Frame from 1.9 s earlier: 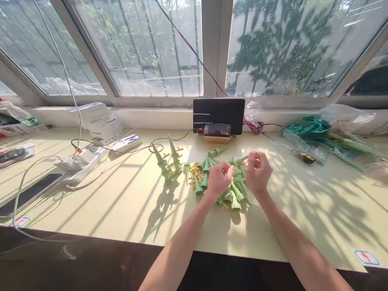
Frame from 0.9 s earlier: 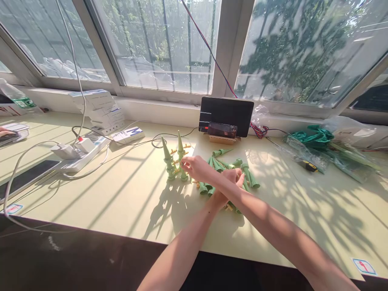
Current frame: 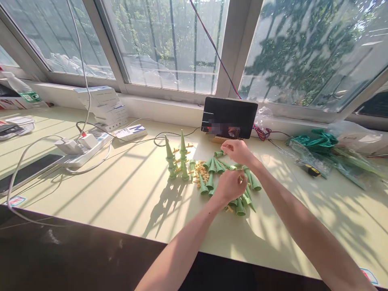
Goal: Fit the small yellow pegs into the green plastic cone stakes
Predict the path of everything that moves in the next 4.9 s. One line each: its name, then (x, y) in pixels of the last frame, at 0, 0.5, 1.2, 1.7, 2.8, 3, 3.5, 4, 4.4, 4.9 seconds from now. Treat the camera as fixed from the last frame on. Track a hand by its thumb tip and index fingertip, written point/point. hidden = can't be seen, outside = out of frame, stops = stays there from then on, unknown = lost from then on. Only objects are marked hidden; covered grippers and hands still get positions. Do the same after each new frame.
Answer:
green plastic cone stake: (221, 154) (221, 153) (228, 158) (231, 159) (244, 164) (240, 164) (228, 157) (230, 155) (230, 155) (224, 154)
left hand: (244, 181)/(244, 184) (246, 180)/(243, 186) (244, 184)/(246, 188) (243, 184)/(246, 188) (237, 164)/(238, 167) (241, 170)/(242, 164) (236, 157)/(234, 163) (237, 156)/(235, 162) (236, 156)/(234, 162) (229, 153)/(228, 157)
right hand: (222, 149)/(221, 151) (225, 156)/(219, 150) (230, 161)/(227, 160) (235, 162)/(233, 165) (246, 153)/(244, 162) (245, 156)/(241, 169) (241, 161)/(235, 164) (241, 161)/(236, 169) (240, 162)/(238, 173) (240, 162)/(236, 166)

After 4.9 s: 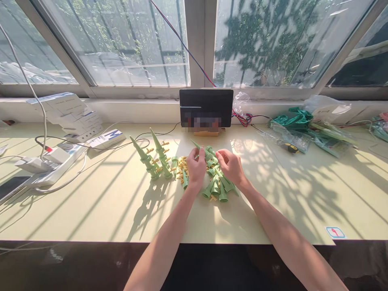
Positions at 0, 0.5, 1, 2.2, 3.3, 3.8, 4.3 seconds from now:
small yellow peg: (216, 199) (215, 198) (213, 198) (217, 153) (213, 154) stops
right hand: (217, 154)/(216, 158) (220, 195)/(225, 203) (221, 197)/(222, 204) (219, 156)/(218, 157) (215, 158)/(213, 157) stops

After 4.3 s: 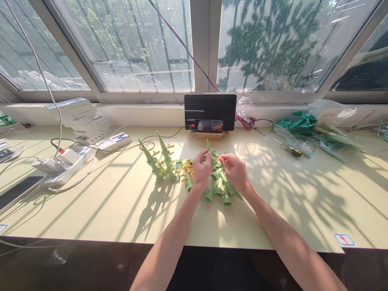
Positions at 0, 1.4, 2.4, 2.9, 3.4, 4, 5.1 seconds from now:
green plastic cone stake: (209, 148) (212, 149) (215, 150) stops
left hand: (212, 152)/(213, 151) (215, 153)/(215, 153) (217, 153)/(217, 151) (219, 153)/(221, 157) (218, 153)/(219, 160) (221, 155)/(221, 159) (219, 154)/(219, 163)
right hand: (221, 158)/(218, 161) (220, 158)/(223, 168) (222, 157)/(221, 162) (223, 155)/(223, 160) (222, 159)/(221, 160) (223, 156)/(224, 163) (222, 159)/(222, 163)

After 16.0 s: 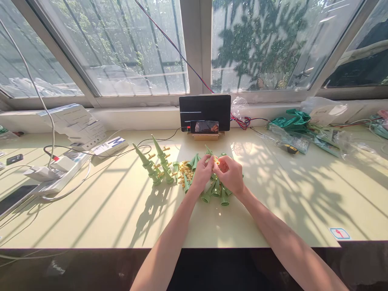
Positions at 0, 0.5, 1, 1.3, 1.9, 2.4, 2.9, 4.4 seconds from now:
green plastic cone stake: (210, 153) (211, 153) (212, 153) (212, 153) (212, 153) (212, 153) (208, 151) (207, 162)
left hand: (217, 156)/(218, 160) (218, 157)/(218, 161) (218, 158)/(217, 161) (217, 157)/(219, 161) (217, 157)/(220, 162) (216, 156)/(220, 161) (211, 155)/(212, 156) (211, 160)/(212, 165)
right hand: (215, 163)/(217, 165) (217, 164)/(220, 170) (217, 165)/(222, 170) (217, 164)/(221, 170) (217, 165)/(220, 171) (216, 165)/(219, 170) (221, 158)/(221, 166) (227, 160)/(226, 163)

